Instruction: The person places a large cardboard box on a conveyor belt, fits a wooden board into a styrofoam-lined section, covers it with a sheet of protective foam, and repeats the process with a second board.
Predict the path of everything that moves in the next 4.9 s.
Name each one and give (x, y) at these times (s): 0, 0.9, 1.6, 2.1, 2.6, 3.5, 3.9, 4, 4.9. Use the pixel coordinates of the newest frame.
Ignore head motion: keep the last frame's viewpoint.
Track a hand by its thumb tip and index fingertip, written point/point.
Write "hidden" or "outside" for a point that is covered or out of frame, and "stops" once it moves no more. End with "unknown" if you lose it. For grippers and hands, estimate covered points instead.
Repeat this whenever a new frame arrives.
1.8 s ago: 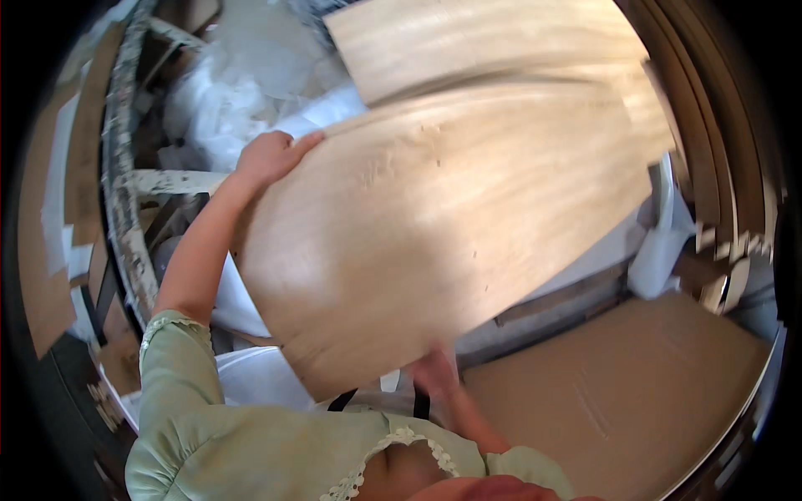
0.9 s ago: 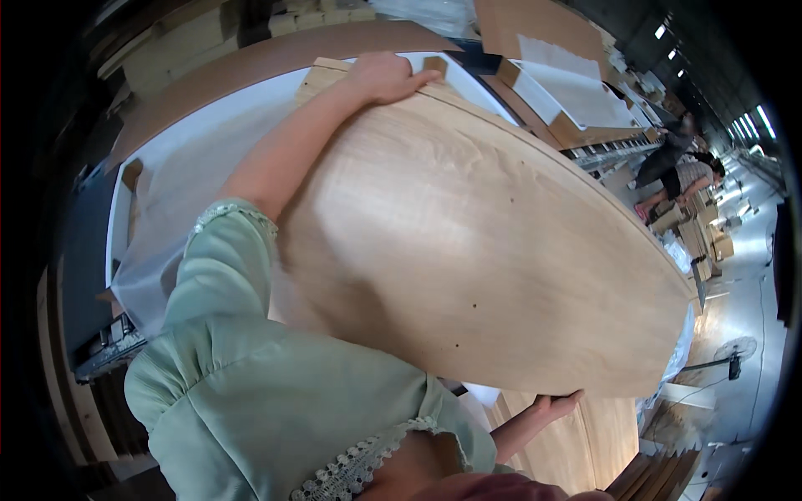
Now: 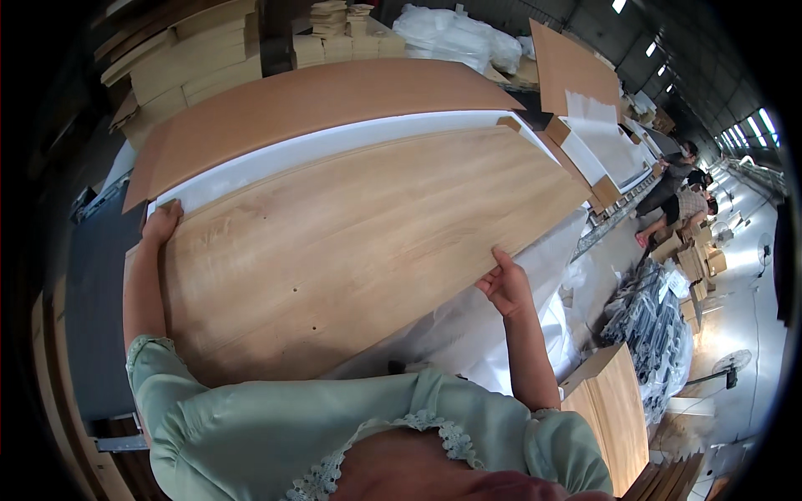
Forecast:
wide light wooden board: (363, 238) (333, 233) (394, 218) (397, 207) (344, 204) stops
translucent white foam sheet: (464, 326) (464, 326) (464, 326) (464, 326) (409, 356) (326, 429) stops
left hand: (179, 201)/(172, 214) (227, 160)/(213, 170) (357, 258)/(360, 230) (380, 291)/(393, 268) (221, 365)/(212, 363) (270, 500)/outside outside outside outside
right hand: (498, 249)/(481, 249) (484, 231)/(474, 234) (459, 236)/(455, 232) (468, 224)/(461, 226) (498, 262)/(487, 253) (248, 465)/(230, 461) (182, 352)/(175, 338) (186, 347)/(179, 336) (79, 405)/(74, 397)

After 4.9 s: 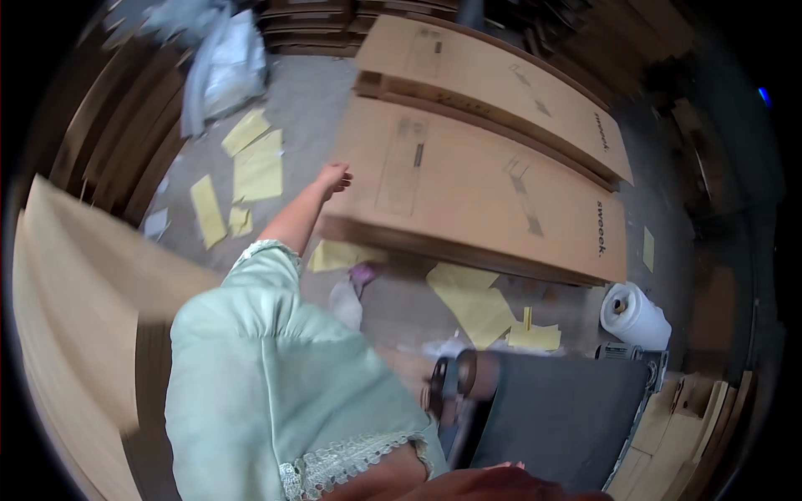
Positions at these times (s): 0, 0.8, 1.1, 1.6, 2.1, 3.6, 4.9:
large styrofoam-lined cardboard box: (501, 81) (485, 84) (490, 84) (517, 146) (581, 268) (553, 499) outside
left hand: (348, 163)/(349, 168) (366, 80)/(365, 82) (393, 109)/(397, 109) (428, 87)/(419, 76) (496, 205)/(474, 213) outside (626, 443)/(640, 440)
right hand: (511, 466)/(524, 464) (441, 286)/(448, 284) (450, 207)/(440, 214) (467, 257)/(463, 258) (652, 430)/(650, 428) outside outside

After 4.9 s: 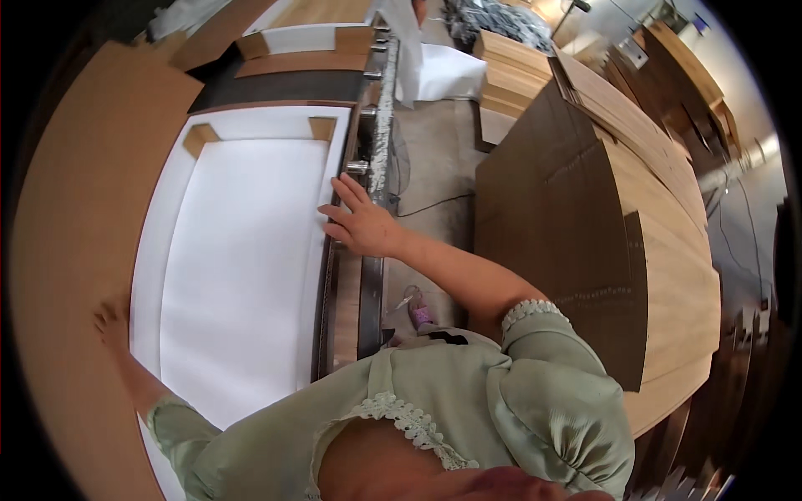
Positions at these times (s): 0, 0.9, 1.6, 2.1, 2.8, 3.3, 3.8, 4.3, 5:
narrow wooden board with two holes: (639, 132) (647, 125) (554, 151) (264, 385) (213, 317) (233, 267) (226, 286) stops
wide light wooden board: (677, 313) (677, 313) (677, 313) (677, 313) (677, 313) (655, 323) (667, 321) (656, 330) (551, 260)
left hand: (120, 307)/(103, 304) (279, 187)/(282, 187) (442, 149)/(445, 144) (205, 478)/(212, 474) (232, 344)/(209, 338) (239, 241)/(239, 239) (654, 264)/(649, 237) (648, 298)/(647, 265) (446, 239)/(438, 236)
right hand: (335, 229)/(329, 207) (578, 106)/(580, 108) (645, 191)/(632, 182) (357, 233)/(334, 202) (403, 267)/(386, 269) (631, 373)/(665, 364) (650, 398)/(657, 391) (661, 408)/(653, 403) (615, 426)/(593, 413)

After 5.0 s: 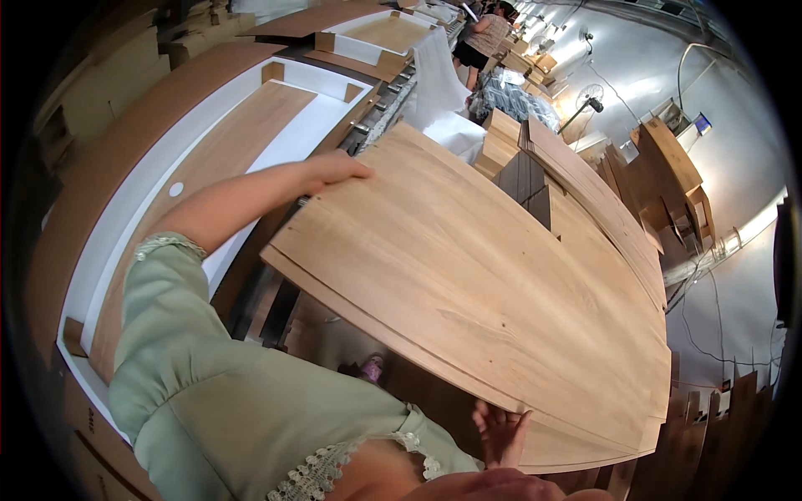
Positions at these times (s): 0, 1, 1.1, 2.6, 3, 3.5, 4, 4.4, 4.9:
large styrofoam-lined cardboard box: (207, 163) (207, 163) (207, 163) (207, 163) (207, 163) (207, 163) (207, 163) (227, 190) (249, 143)
wide light wooden board: (482, 282) (222, 222) (216, 219) (198, 215) (171, 239) (188, 229) (192, 218) (226, 188) (252, 137)
left hand: (373, 174)/(370, 182) (67, 354)/(79, 365) (66, 368)/(78, 379) (85, 360)/(93, 359) (98, 320)/(105, 340) (123, 316)/(124, 328) (207, 297)/(187, 272) (225, 274)/(212, 244) (247, 200)/(256, 180)
right hand: (532, 412)/(504, 397) (352, 180)/(338, 174) (336, 172)/(321, 167) (274, 155)/(265, 165) (290, 141)/(288, 154) (292, 137)/(293, 151) (259, 145)/(256, 150) (356, 173)/(350, 177) (425, 221)/(425, 222)

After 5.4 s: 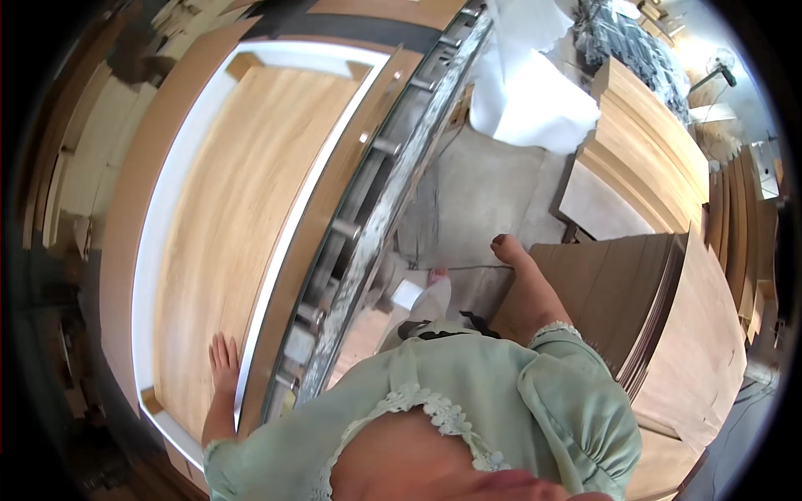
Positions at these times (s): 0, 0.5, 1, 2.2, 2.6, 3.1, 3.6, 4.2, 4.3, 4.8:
large styrofoam-lined cardboard box: (232, 225) (278, 142) stops
wide light wooden board: (226, 225) (270, 140) stops
translucent white foam sheet: (539, 106) (539, 106) (539, 106) (545, 114) (549, 105) (556, 103) (549, 103) (549, 106) (550, 106) (547, 124)
left hand: (234, 355)/(230, 337) (254, 201)/(252, 202) (515, 125)/(508, 130) (538, 110)/(551, 122) (554, 102)/(556, 108) (570, 104)/(569, 109) (574, 109)/(567, 111) (577, 113)/(572, 116) (577, 113)/(573, 116) (565, 136)/(559, 139)
right hand: (494, 247)/(496, 246) (567, 205)/(566, 210) (562, 150)/(563, 154) (555, 110)/(553, 109) (554, 90)/(554, 89) (583, 115)/(582, 118) (580, 116)/(579, 119) (575, 106)/(576, 110) (577, 105)/(578, 109) (577, 91)/(576, 96)

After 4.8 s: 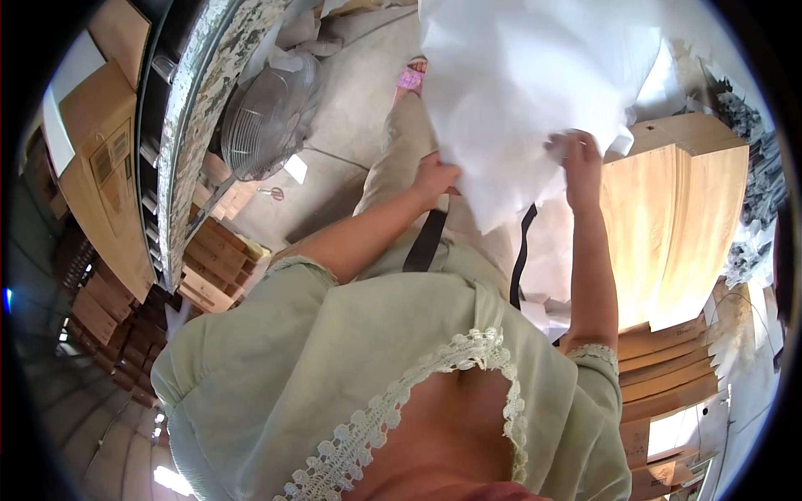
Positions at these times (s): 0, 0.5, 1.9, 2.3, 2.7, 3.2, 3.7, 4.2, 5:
translucent white foam sheet: (520, 100) (592, 56) (257, 267) (87, 266) (126, 162) (126, 167) (117, 151) (123, 150) (134, 184)
left hand: (461, 171)/(461, 159) (510, 174)/(570, 124) (161, 325)/(168, 322) (87, 345)/(89, 347) (77, 251)/(80, 250) (93, 253)/(94, 259) (130, 286)/(141, 287) (137, 267)/(141, 256) (137, 278)/(141, 277)
right hand: (574, 137)/(568, 137) (494, 232)/(490, 216) (571, 168)/(588, 59) unknown

